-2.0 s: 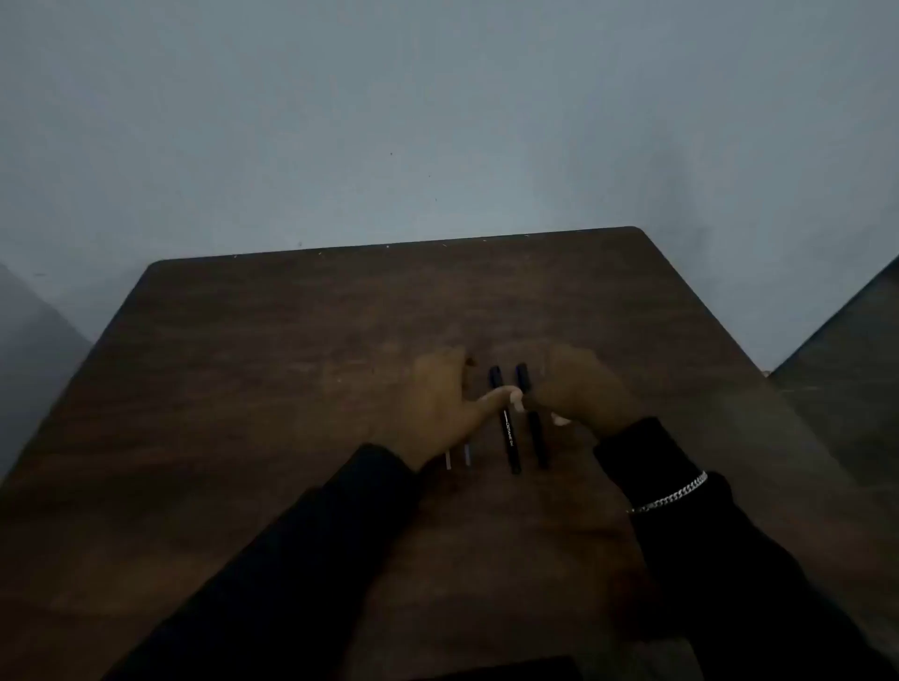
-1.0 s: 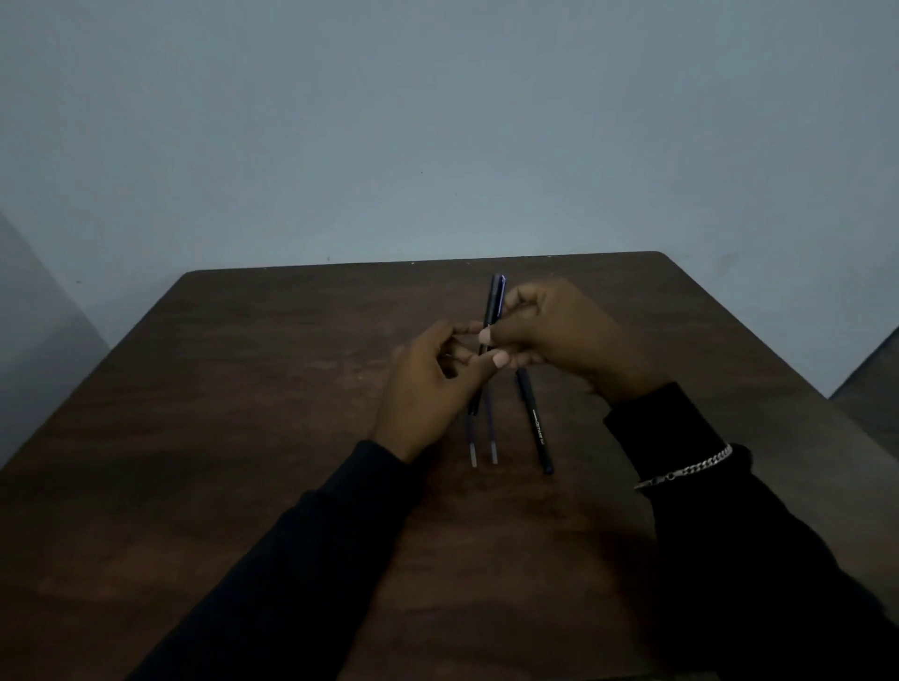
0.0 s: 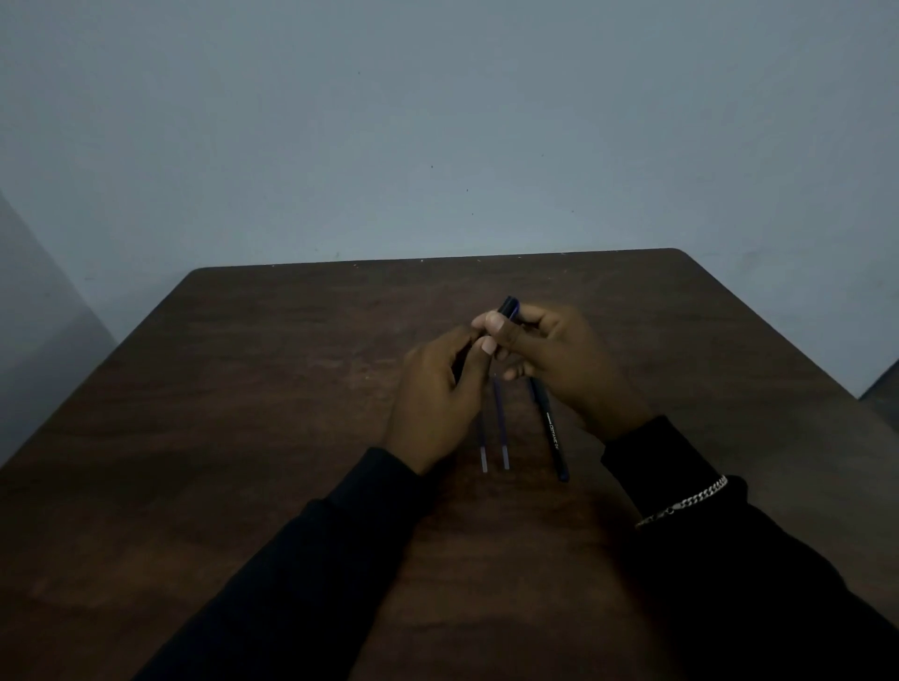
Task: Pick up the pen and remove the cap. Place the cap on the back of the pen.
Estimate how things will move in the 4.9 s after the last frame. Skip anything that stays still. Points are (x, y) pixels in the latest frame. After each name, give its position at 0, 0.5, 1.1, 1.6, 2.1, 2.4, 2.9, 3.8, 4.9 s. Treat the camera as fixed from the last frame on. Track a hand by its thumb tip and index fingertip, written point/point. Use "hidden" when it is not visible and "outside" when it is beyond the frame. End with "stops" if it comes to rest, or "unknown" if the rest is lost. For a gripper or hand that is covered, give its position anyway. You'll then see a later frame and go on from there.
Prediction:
black pen cap: (506, 310) (516, 304) (583, 326) (573, 377) (581, 384) (583, 385) (586, 394) stops
black pen grip with blue tip: hidden hidden (495, 322) (493, 320) (493, 319) (492, 318) (495, 319) (508, 343) (513, 338)
left hand: (487, 334)/(499, 350) (497, 333)/(509, 314) (496, 337)/(484, 368) (495, 334)/(487, 369) (495, 335)/(483, 368) (495, 333)/(480, 368) (486, 338)/(484, 368) (496, 348)/(483, 377) (492, 351)/(488, 373)
right hand: (491, 318)/(478, 325) (504, 310)/(487, 314) (566, 325)/(576, 321) (562, 384)/(577, 375) (574, 370)/(587, 379) (577, 369)/(589, 379) (569, 331)/(602, 362) (511, 321)/(525, 360) (510, 342)/(503, 323)

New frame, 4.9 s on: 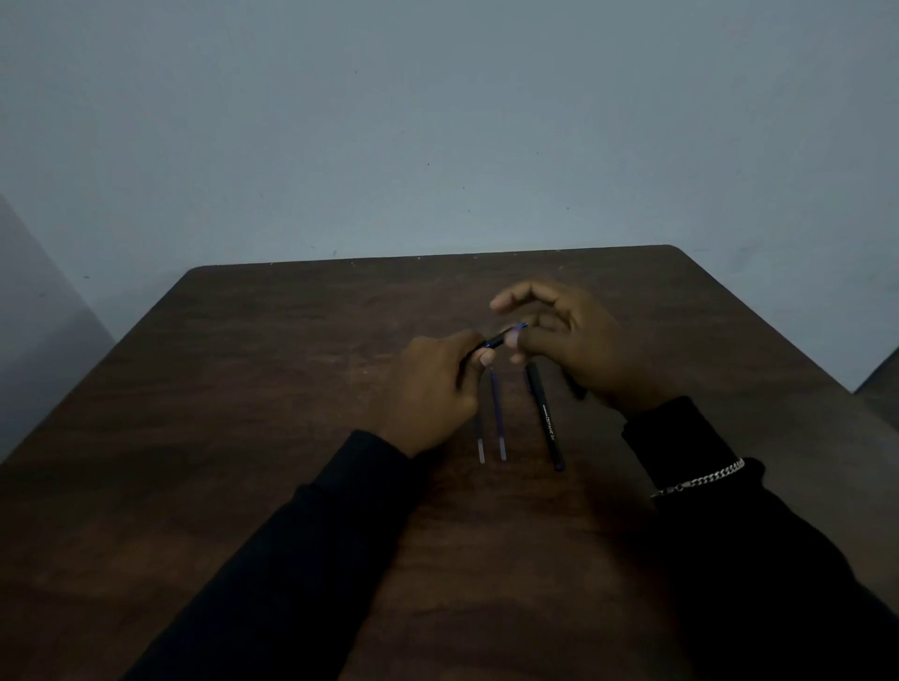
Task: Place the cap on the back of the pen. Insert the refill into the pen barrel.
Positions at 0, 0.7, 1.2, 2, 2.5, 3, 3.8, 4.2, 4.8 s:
black pen grip with blue tip: (508, 333) (504, 337) (504, 337) (513, 329) (523, 306) (604, 311) (595, 373) (588, 375) (587, 377)
left hand: (488, 346)/(483, 368) (489, 345)/(481, 370) (488, 345)/(480, 368) (489, 345)/(489, 358) (480, 335)/(479, 357) (473, 333)/(466, 358) stops
right hand: (505, 337)/(498, 318) (497, 318)/(507, 343) (498, 326)/(498, 327) (498, 326)/(508, 346) (518, 312)/(514, 301) (590, 321)/(603, 316) (587, 371)/(607, 370) (605, 363)/(604, 374) (591, 320)/(595, 337)

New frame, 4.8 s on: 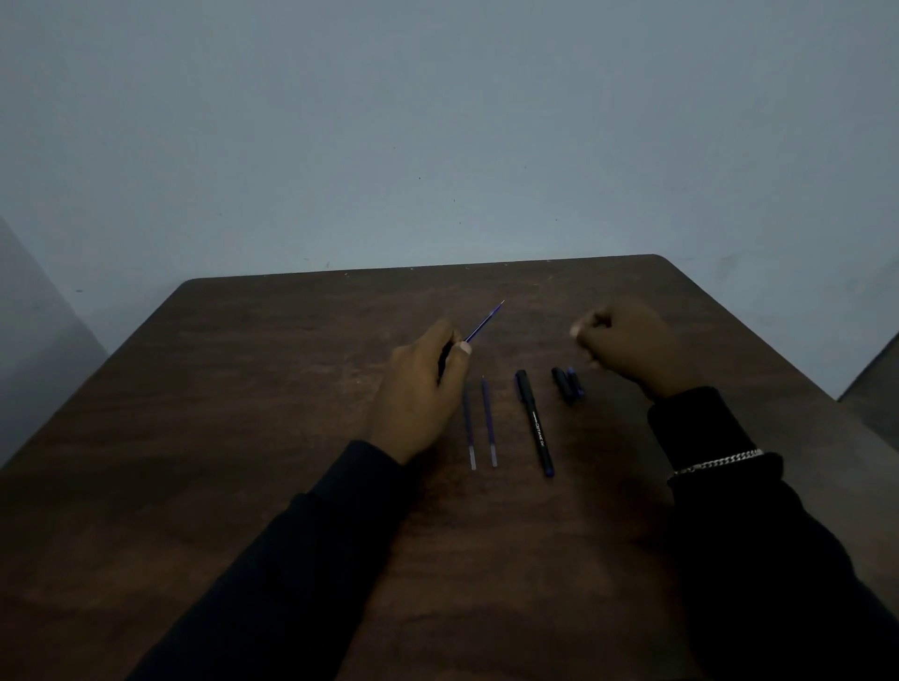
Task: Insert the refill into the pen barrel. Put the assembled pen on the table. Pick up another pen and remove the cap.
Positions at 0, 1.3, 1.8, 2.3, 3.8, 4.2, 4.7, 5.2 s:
black pen barrel: (444, 359) (336, 352) (331, 355) (337, 355) (410, 363) (407, 361) (412, 366) (413, 367)
blue ink refill: (472, 336) (412, 371) (391, 410) (384, 413) (392, 448) (392, 448) hidden hidden
blue ink refill: (489, 423) (489, 423) hidden hidden (495, 423) (488, 342) (480, 301) (468, 313)
left hand: (461, 342)/(453, 368) (334, 355)/(358, 371) (326, 358)/(350, 376) (331, 359)/(355, 376) (423, 354)/(437, 372) (421, 353)/(438, 368) (426, 356)/(440, 372) (430, 358)/(448, 368)
right hand: (579, 329)/(583, 346) (412, 341)/(414, 352) (387, 385)/(396, 374) (384, 384)/(398, 390) (468, 396)/(481, 376) (490, 326)/(494, 347) (493, 292)/(481, 288) (478, 301)/(471, 298)

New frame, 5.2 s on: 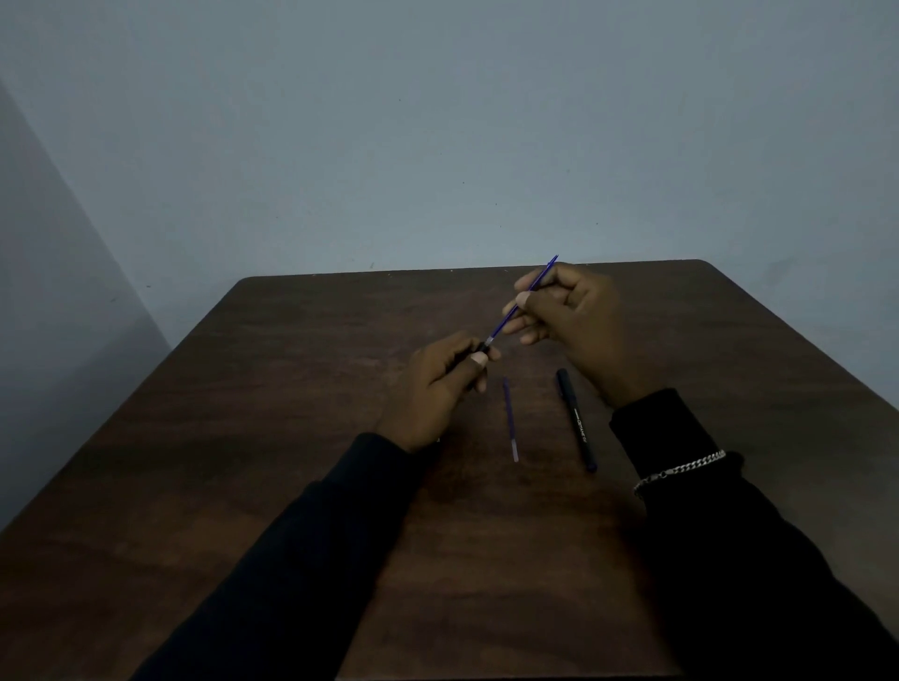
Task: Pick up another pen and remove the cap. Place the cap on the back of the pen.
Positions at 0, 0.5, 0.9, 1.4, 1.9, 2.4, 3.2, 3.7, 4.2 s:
black pen barrel: (461, 359) (460, 362) (460, 366) (461, 363) (470, 369) stops
black pen grip with blue tip: (618, 385) (618, 385) (618, 385) (618, 385) (618, 385) (622, 385) (597, 311) (554, 304) (543, 316)
blue ink refill: (517, 307) (488, 343) (486, 347) (488, 345) (500, 353) stops
left hand: (477, 351)/(494, 362) (480, 350)/(490, 364) (479, 356)/(489, 367) (481, 351)/(494, 366) (491, 357)/(502, 373) (496, 361)/(508, 374) stops
right hand: (526, 297)/(519, 294) (495, 324)/(491, 312) (495, 328)/(495, 329) (517, 313)/(514, 311) (621, 368)/(632, 376) (620, 377)/(632, 384) (599, 308)/(596, 298) (558, 302)/(555, 287) (545, 318)/(541, 302)

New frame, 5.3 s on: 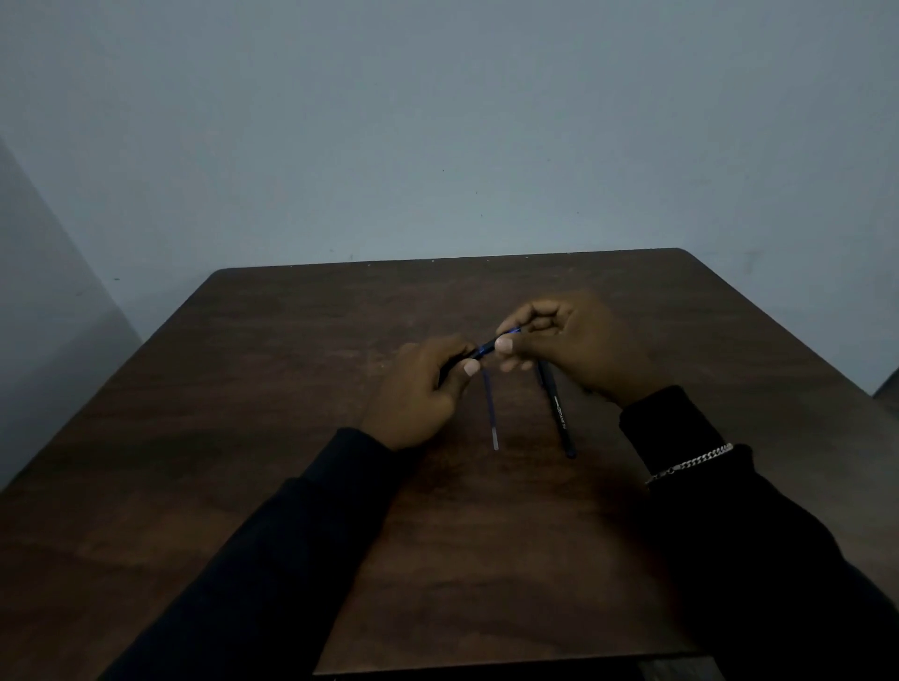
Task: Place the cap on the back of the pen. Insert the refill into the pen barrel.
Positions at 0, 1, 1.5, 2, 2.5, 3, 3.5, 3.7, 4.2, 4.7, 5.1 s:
black pen cap: (585, 373) (585, 373) (585, 373) (585, 373) (585, 373) (585, 373) (585, 373) (585, 373) (585, 373) (585, 369) (543, 305)
left hand: (474, 357)/(470, 377) (471, 356)/(475, 371) (476, 354)/(479, 364) (478, 358)/(483, 362) (473, 358)/(476, 369) (472, 356)/(474, 373) (473, 354)/(477, 376) (471, 354)/(469, 374) stops
right hand: (501, 340)/(502, 339) (489, 352)/(492, 332) (484, 352)/(488, 331) (481, 343)/(496, 357) (494, 345)/(491, 341) (494, 351)/(489, 333) (492, 340)/(506, 350) (489, 336)/(501, 351) (569, 356)/(595, 359) (585, 367)/(597, 359) (544, 306)/(540, 285)

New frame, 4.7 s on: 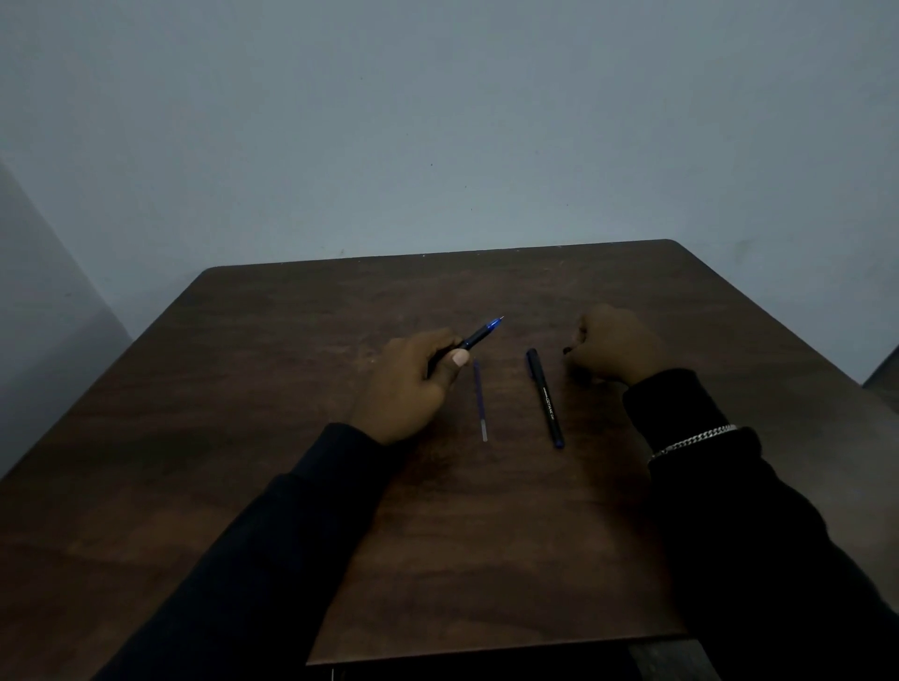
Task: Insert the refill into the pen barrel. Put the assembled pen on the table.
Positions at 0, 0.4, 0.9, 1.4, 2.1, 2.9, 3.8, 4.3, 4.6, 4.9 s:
black pen barrel: (438, 358) (437, 358) (437, 358) (436, 359) (435, 363) (481, 377) (588, 410) stops
black pen cap: (573, 361) (528, 296) (509, 302) (483, 325) (479, 329) (510, 303) (574, 348) (573, 354) stops
left hand: (464, 344)/(455, 372) (464, 345)/(456, 372) (467, 343)/(461, 367) (462, 347)/(462, 372) (459, 348)/(461, 370) (500, 334)/(489, 356) (591, 383)/(571, 366) (579, 378)/(565, 370) (573, 368)/(566, 370) (528, 335)/(523, 345)
right hand: (574, 358)/(585, 350) (529, 297)/(526, 277) (508, 307)/(513, 285) (492, 322)/(491, 311) (490, 325)/(488, 314) (518, 295)/(516, 278) (591, 350)/(585, 362) (592, 354)/(588, 369) (588, 355)/(590, 363) (563, 332)/(575, 341)

